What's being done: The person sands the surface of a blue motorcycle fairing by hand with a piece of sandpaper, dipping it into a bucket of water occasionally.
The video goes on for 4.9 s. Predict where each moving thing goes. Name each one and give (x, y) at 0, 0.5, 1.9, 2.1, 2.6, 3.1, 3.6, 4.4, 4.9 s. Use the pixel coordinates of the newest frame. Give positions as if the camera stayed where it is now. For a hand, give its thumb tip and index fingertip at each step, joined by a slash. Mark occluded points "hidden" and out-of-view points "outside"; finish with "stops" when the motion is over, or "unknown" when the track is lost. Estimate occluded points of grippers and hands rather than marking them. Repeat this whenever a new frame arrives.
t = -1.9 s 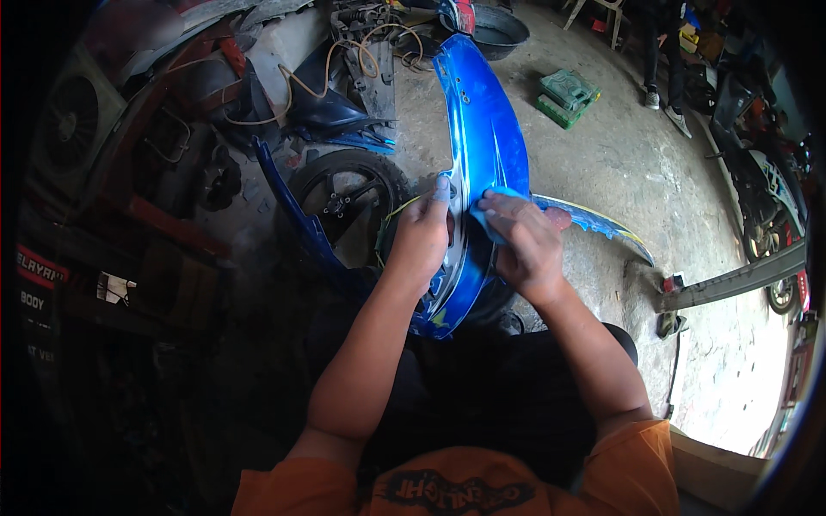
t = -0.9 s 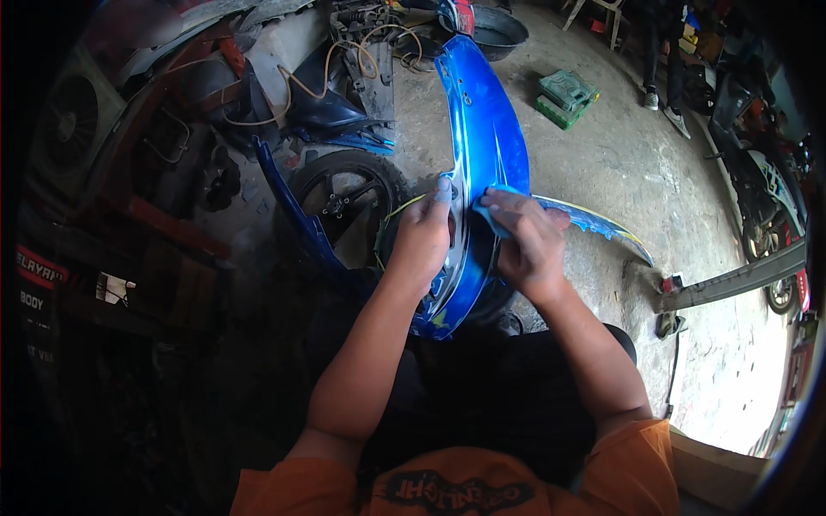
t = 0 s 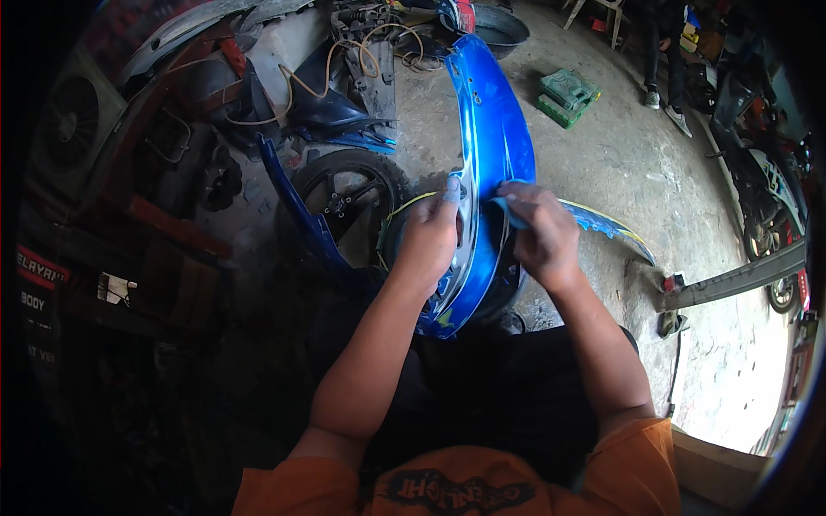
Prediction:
light blue sandpaper pad: (510, 206) (510, 206) (509, 207) (506, 211) (502, 210) (508, 211) (528, 197) (518, 206) (502, 221)
right hand: (515, 218)/(510, 200) (515, 226)/(508, 211) (512, 225)/(508, 208) (509, 229)/(505, 214) (511, 221)/(506, 208) (514, 222)/(510, 207) (527, 204)/(529, 191) (523, 215)/(514, 194) (508, 229)/(496, 206)

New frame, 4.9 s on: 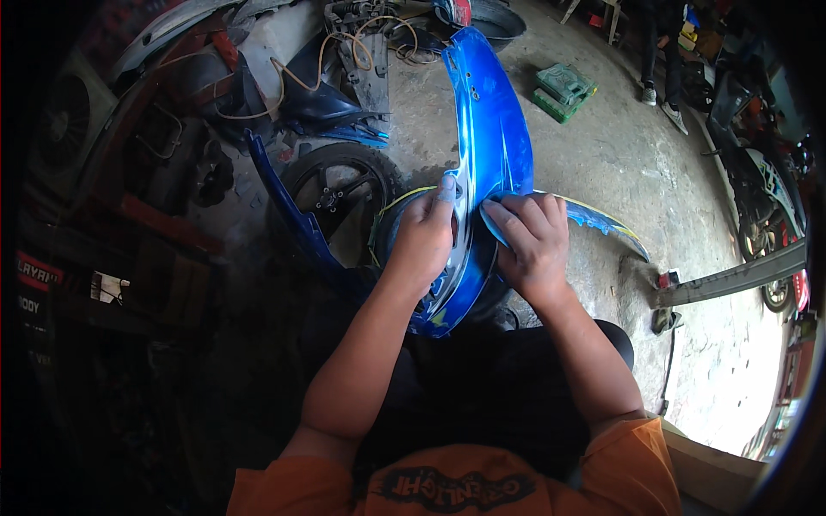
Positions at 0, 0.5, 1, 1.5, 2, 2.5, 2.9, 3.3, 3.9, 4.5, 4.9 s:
light blue sandpaper pad: (497, 218) (500, 216) (499, 216) (503, 209) (511, 200) (496, 211) (473, 241) (504, 198) (507, 194) (486, 218) (513, 191)
right hand: (503, 225)/(490, 203) (511, 220)/(499, 195) (505, 219)/(497, 197) (509, 216)/(500, 193) (514, 208)/(504, 188) (506, 225)/(490, 197) (489, 245)/(471, 218) (509, 216)/(498, 188) (509, 217)/(497, 191) (492, 250)/(475, 222) (508, 215)/(501, 191)

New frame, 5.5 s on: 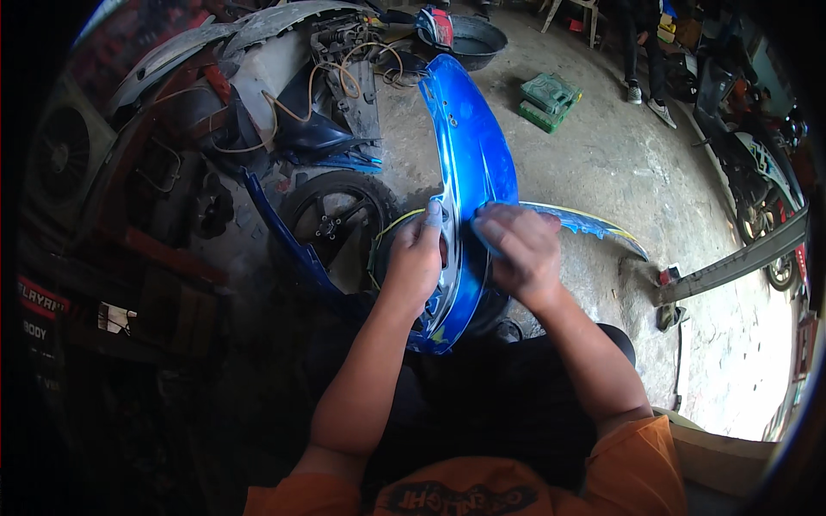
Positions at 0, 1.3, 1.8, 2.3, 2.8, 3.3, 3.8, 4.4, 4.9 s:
light blue sandpaper pad: (489, 223) (490, 219) (470, 237) (463, 250) (480, 219) (499, 199) (477, 221) (483, 208) (461, 244)
left hand: (432, 199)/(447, 237) (431, 200)/(447, 238) (427, 197)/(443, 237) (429, 193)/(451, 219) (431, 201)/(443, 235) stops
right hand: (497, 244)/(480, 222) (498, 228)/(483, 207) (489, 244)/(475, 232) (473, 262)/(463, 253) (492, 237)/(484, 226) (506, 212)/(499, 197) (490, 236)/(481, 221) (497, 224)/(487, 207) (476, 257)/(461, 240)

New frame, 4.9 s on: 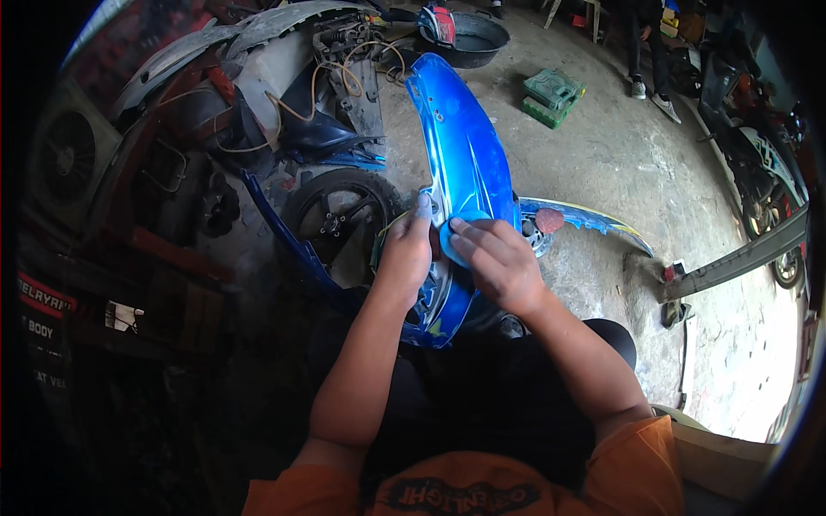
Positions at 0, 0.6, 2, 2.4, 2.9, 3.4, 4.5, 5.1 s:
blue motorcycle fairing: (467, 188) (473, 191) (478, 194) (481, 197) (475, 191) (469, 190) (479, 202) (479, 199)
light blue sandpaper pad: (458, 239) (460, 244) (490, 185) (494, 191) (493, 181) (469, 216) (486, 188) (491, 201)
left hand: (422, 193)/(440, 231) (425, 190)/(447, 223) (436, 198)/(459, 233) (438, 199)/(461, 234) (433, 190)/(447, 234) (422, 192)/(442, 224) (433, 209)/(448, 249) (438, 208)/(452, 254)
right hand: (473, 252)/(458, 235) (479, 255)/(464, 241) (505, 200)/(491, 181) (507, 206)/(495, 188) (504, 196)/(493, 180) (483, 229)/(475, 218) (490, 212)/(486, 194) (493, 215)/(491, 202)

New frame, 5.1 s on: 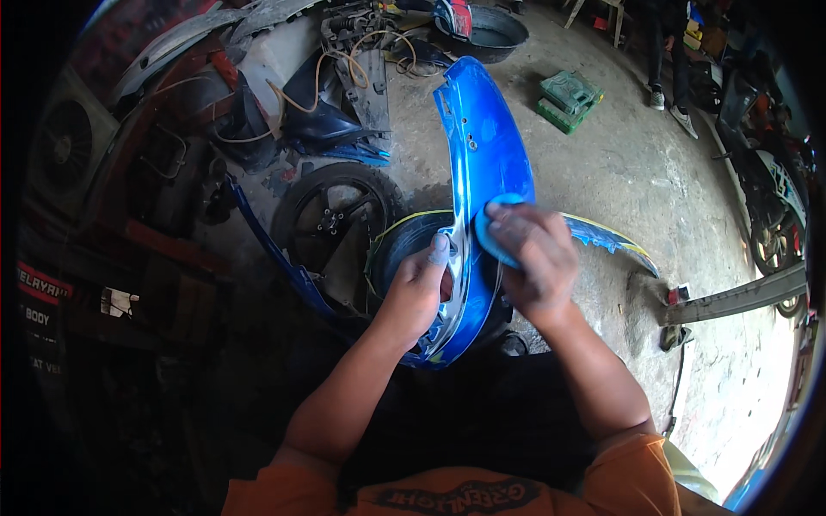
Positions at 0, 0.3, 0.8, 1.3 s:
blue motorcycle fairing: (484, 219) (489, 214) (492, 203) (491, 212)
light blue sandpaper pad: (497, 226) (505, 208) (479, 233) (486, 152)
left hand: (436, 227)/(448, 277) (442, 217)/(451, 269) (446, 204)/(458, 247) (452, 206)/(462, 256)
right hand: (498, 241)/(496, 229) (510, 228)/(507, 207) (503, 237)/(486, 224) (504, 173)/(486, 146)

